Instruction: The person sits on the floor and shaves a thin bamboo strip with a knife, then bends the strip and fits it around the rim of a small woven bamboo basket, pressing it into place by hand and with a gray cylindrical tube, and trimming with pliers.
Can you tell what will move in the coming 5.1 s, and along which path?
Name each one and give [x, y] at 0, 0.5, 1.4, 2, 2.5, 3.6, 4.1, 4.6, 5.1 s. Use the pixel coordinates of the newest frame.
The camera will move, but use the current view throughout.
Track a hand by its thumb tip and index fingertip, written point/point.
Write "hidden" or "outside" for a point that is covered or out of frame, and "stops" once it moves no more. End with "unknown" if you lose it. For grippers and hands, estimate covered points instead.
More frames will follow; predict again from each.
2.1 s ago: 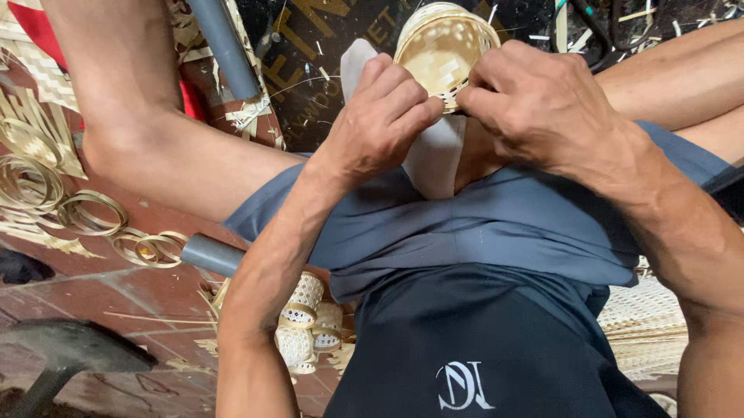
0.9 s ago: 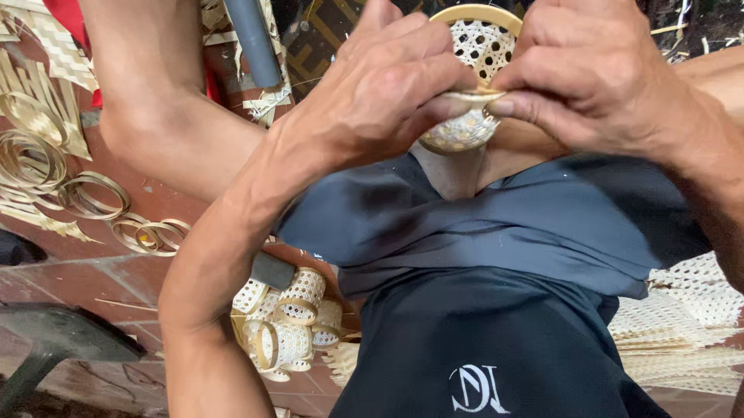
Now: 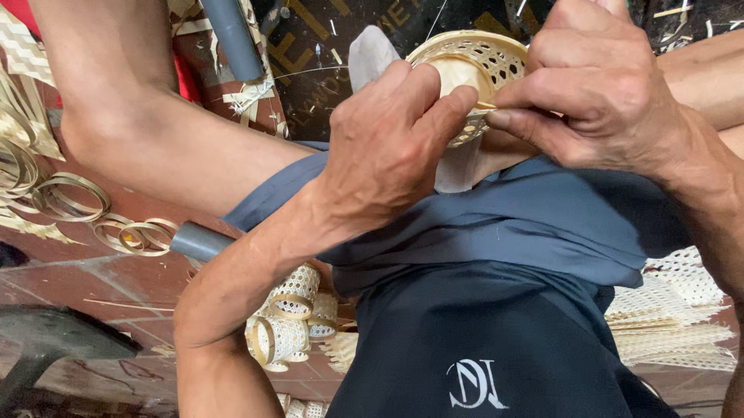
small woven bamboo basket: [467, 84] [464, 91] [463, 82] [460, 75] [467, 72] [458, 23] [472, 46] [467, 14] [455, 59]
left hand: [446, 126]/[465, 97] [453, 124]/[465, 98] [451, 133]/[464, 119] [416, 80]/[438, 61] [449, 82]/[458, 63] [426, 13]/outside [436, 28]/outside [411, 85]/[403, 55] [439, 38]/[430, 3]
right hand: [499, 120]/[511, 100] [491, 125]/[507, 106] [484, 134]/[488, 111] [506, 103]/[503, 81] [496, 115]/[506, 87] [485, 2]/[515, 8] [488, 2]/[522, 7] [483, 98]/[526, 64] [465, 28]/[477, 17]

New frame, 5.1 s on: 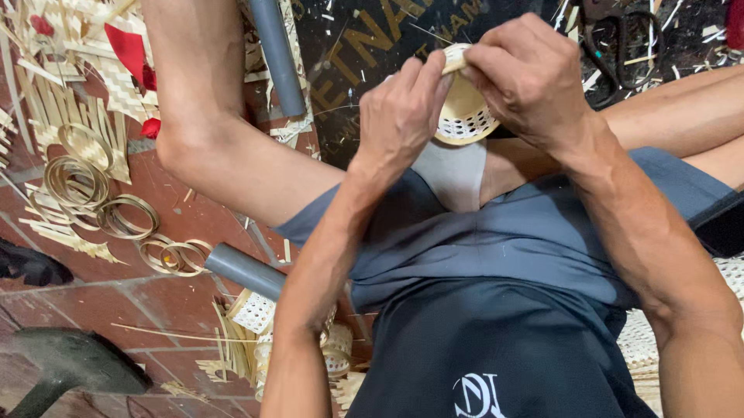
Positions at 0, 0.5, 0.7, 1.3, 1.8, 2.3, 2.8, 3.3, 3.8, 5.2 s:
small woven bamboo basket: [463, 99] [469, 101] [470, 97] [457, 99] [464, 82] [461, 86] stops
left hand: [449, 80]/[441, 54] [449, 77]/[441, 72] [444, 84]/[440, 64] [429, 92]/[423, 70] [431, 68]/[419, 46] [434, 72]/[434, 37] [436, 88]/[427, 73] [371, 96]/[374, 87] [394, 87]/[394, 79] [375, 83]/[371, 77]
right hand: [469, 70]/[477, 61] [469, 69]/[483, 65] [494, 74]/[506, 55] [485, 126]/[502, 88] [507, 69]/[507, 52] [490, 72]/[496, 39] [492, 86]/[496, 66] outside outside [739, 149]/outside

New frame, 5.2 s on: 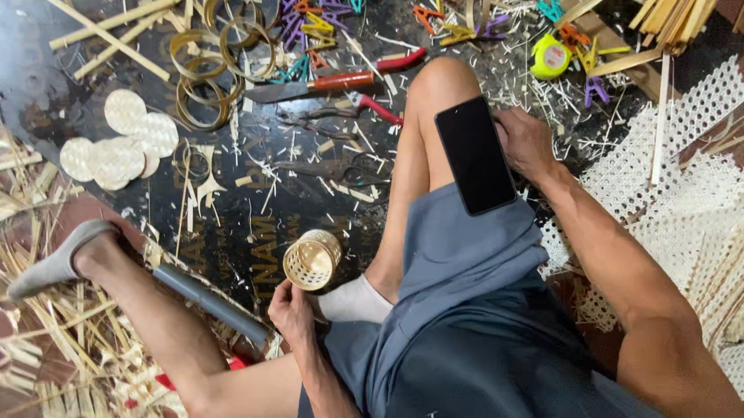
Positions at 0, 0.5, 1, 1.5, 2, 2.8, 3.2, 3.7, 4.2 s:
long gray plastic tube: [212, 304] [212, 304] [212, 304] [212, 304] [212, 304] [147, 359] [113, 347] outside [120, 277]
thin bamboo strip: hidden hidden hidden hidden [160, 211] [138, 219] [145, 245] [122, 326] [73, 309]
left hand: [298, 279]/[297, 276] [246, 379]/[247, 377] [92, 313]/[93, 313] [25, 201]/[32, 210] [211, 289]/[200, 288] [198, 333]/[180, 322] [183, 365]/[172, 346] outside [115, 288]/[169, 280]

